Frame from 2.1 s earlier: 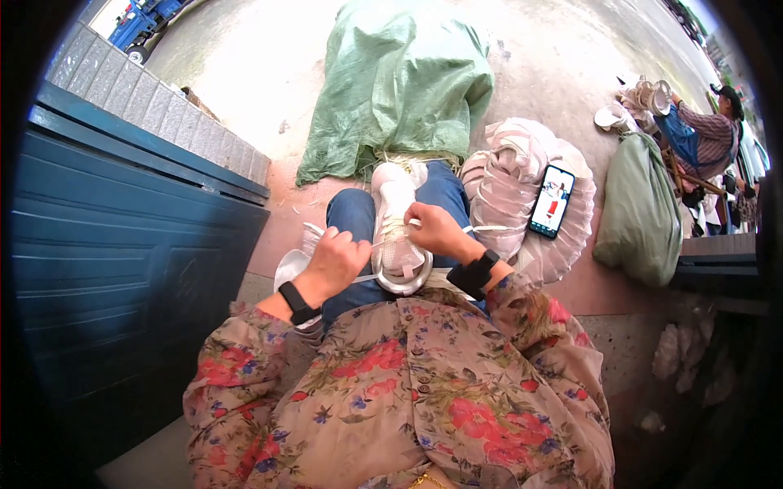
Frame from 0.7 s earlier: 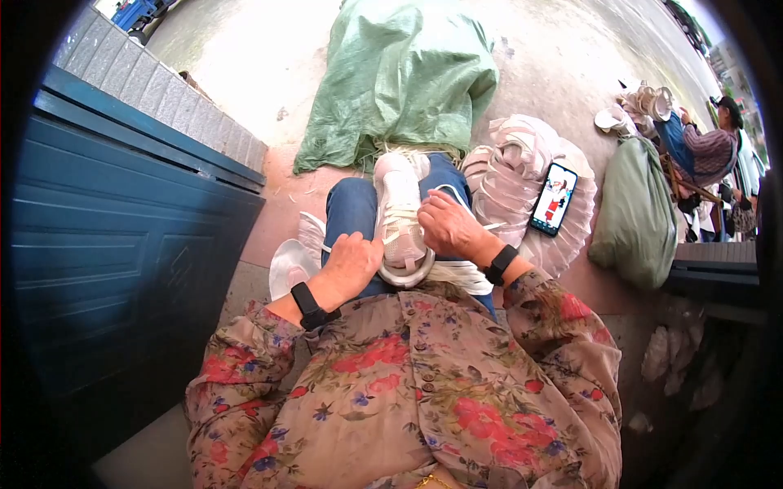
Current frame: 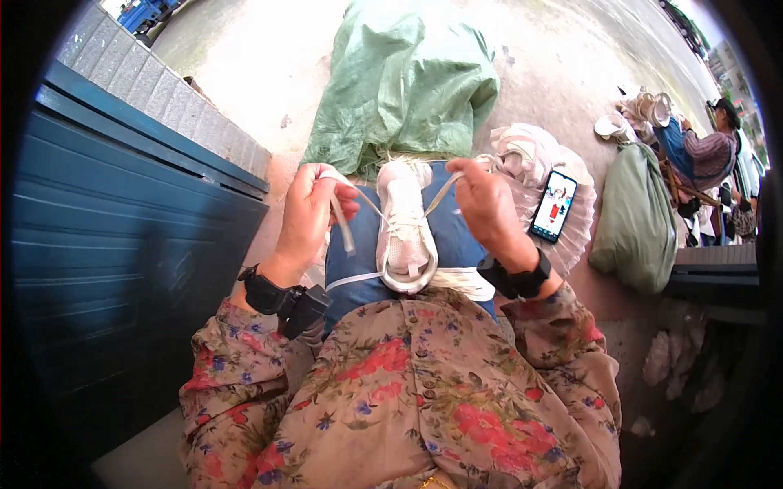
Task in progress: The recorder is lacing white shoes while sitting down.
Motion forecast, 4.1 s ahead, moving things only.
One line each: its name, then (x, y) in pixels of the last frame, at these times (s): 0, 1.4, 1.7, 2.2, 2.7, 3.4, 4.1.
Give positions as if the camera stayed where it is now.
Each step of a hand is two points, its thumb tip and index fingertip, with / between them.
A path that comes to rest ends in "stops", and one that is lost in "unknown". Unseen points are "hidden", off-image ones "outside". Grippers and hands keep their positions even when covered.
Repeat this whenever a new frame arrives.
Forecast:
left hand: (329, 178)/(338, 178) (224, 139)/(231, 136) (269, 166)/(273, 164) (374, 242)/(370, 245) (383, 244)/(375, 243) (384, 252)/(380, 248) (374, 233)/(381, 220)
right hand: (460, 181)/(454, 170) (605, 173)/(598, 164) (607, 171)/(603, 157) (512, 203)/(506, 204) (447, 254)/(452, 257) (437, 236)/(438, 237) (439, 245)/(439, 238)

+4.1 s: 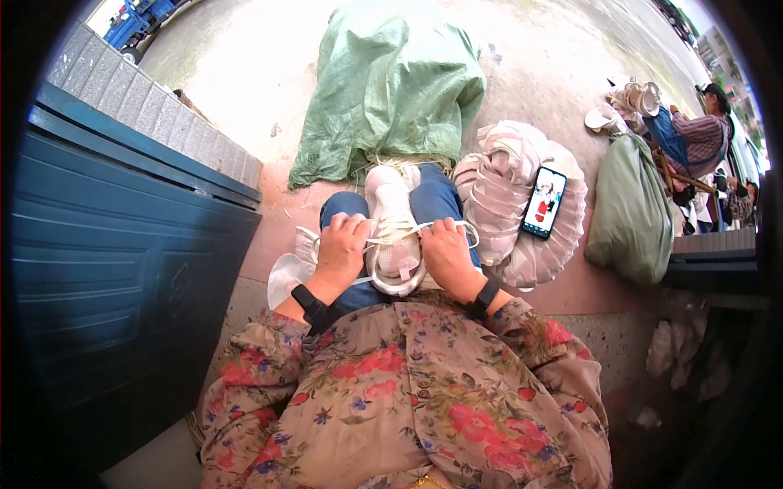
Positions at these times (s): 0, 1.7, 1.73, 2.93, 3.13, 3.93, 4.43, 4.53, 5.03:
left hand: (363, 238)/(369, 225) (358, 240)/(356, 238) (353, 240)/(351, 237) (246, 184)/(251, 188) (331, 236)/(336, 239) (362, 255)/(360, 259) (372, 257)/(359, 260) (375, 264)/(361, 263) (370, 267)/(371, 263)
right hand: (428, 247)/(428, 240) (382, 261)/(386, 263) (381, 265)/(386, 270) (470, 206)/(467, 208) (434, 247)/(433, 250) (426, 243)/(429, 244) (424, 251)/(432, 254) (419, 253)/(424, 249) (413, 264)/(415, 258)

